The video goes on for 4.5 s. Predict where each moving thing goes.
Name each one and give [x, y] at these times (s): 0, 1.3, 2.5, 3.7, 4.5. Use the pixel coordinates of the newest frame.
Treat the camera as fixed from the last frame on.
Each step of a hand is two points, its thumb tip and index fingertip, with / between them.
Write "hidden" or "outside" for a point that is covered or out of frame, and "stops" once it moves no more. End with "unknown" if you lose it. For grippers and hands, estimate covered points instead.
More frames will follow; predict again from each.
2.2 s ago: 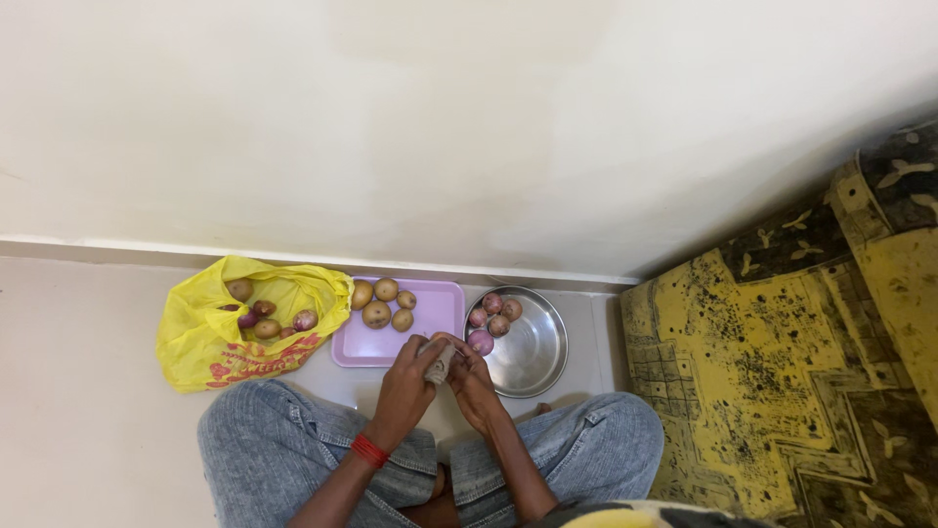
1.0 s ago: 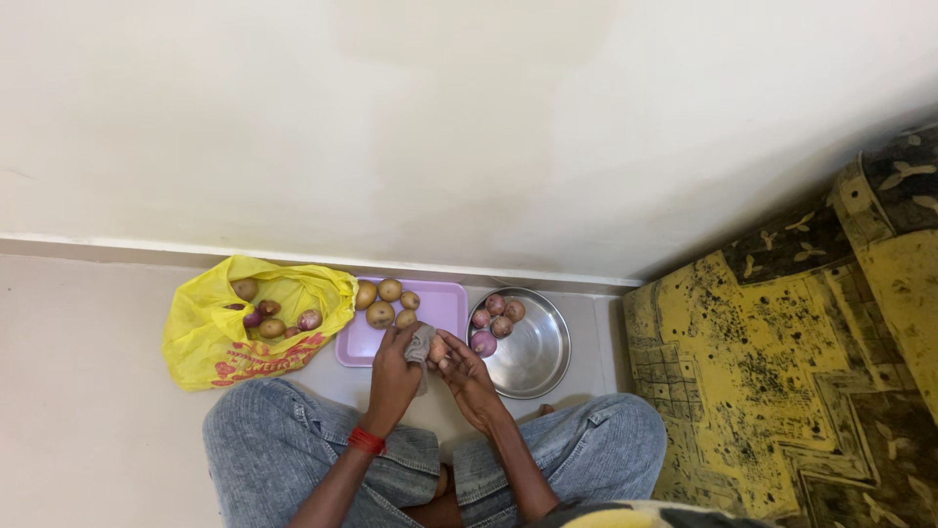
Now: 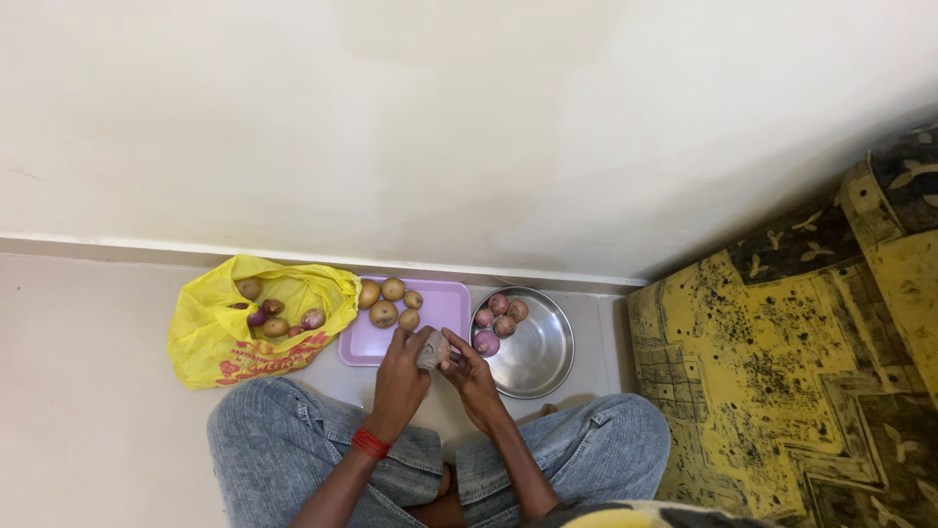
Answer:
left hand: [419, 369]/[428, 326] [427, 377]/[443, 338] [414, 351]/[422, 322] [419, 366]/[429, 327] [426, 374]/[440, 333]
right hand: [439, 367]/[442, 334] [445, 362]/[444, 334] [449, 356]/[435, 338] [463, 344]/[444, 337] [462, 347]/[447, 339]

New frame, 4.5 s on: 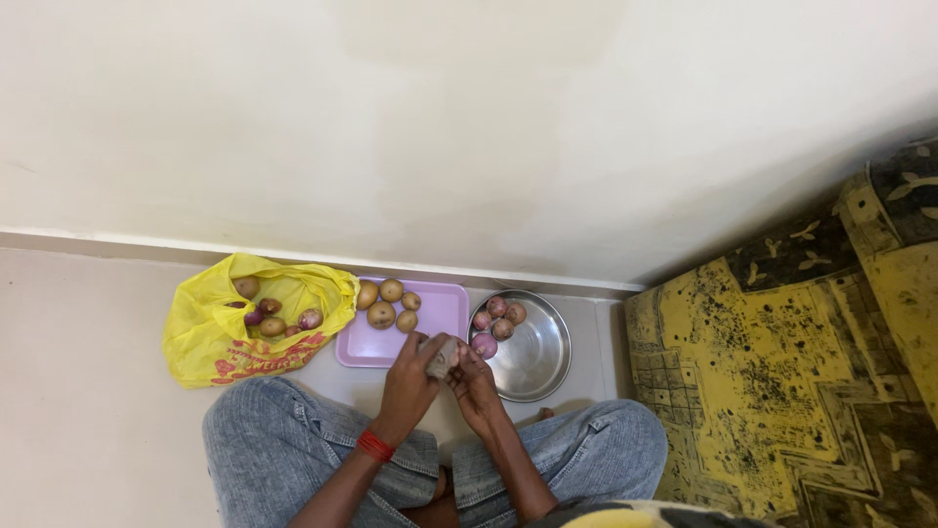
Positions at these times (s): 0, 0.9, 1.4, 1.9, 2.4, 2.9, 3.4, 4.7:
grey cloth: [441, 361] [454, 379] [445, 366] [437, 355] [441, 363] [450, 376] [449, 375] [438, 359]
left hand: [429, 375]/[445, 334] [438, 393]/[460, 354] [435, 377]/[449, 340] [433, 371]/[440, 332] [428, 378]/[443, 336] [435, 394]/[455, 353] [433, 391]/[451, 350] [424, 374]/[440, 334]

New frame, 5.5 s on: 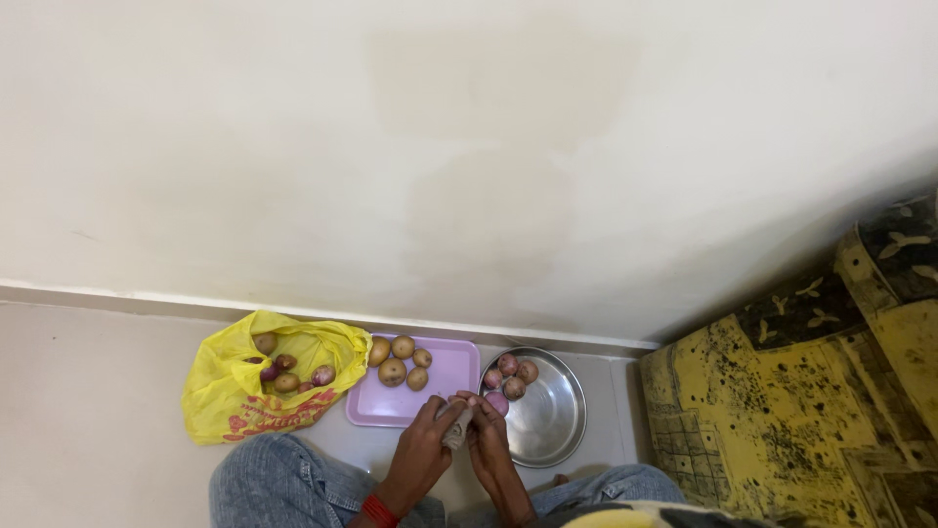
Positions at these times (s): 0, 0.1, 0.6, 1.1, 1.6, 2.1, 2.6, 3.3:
grey cloth: [456, 427] [454, 421] [441, 406] [434, 402] [442, 405] [447, 409] [450, 413] [442, 404]
left hand: [440, 447]/[460, 402] [438, 439]/[454, 395] [439, 415]/[446, 383] [429, 412]/[439, 375] [433, 423]/[443, 382] [433, 427]/[448, 384] [437, 429]/[453, 389] [435, 420]/[447, 380]

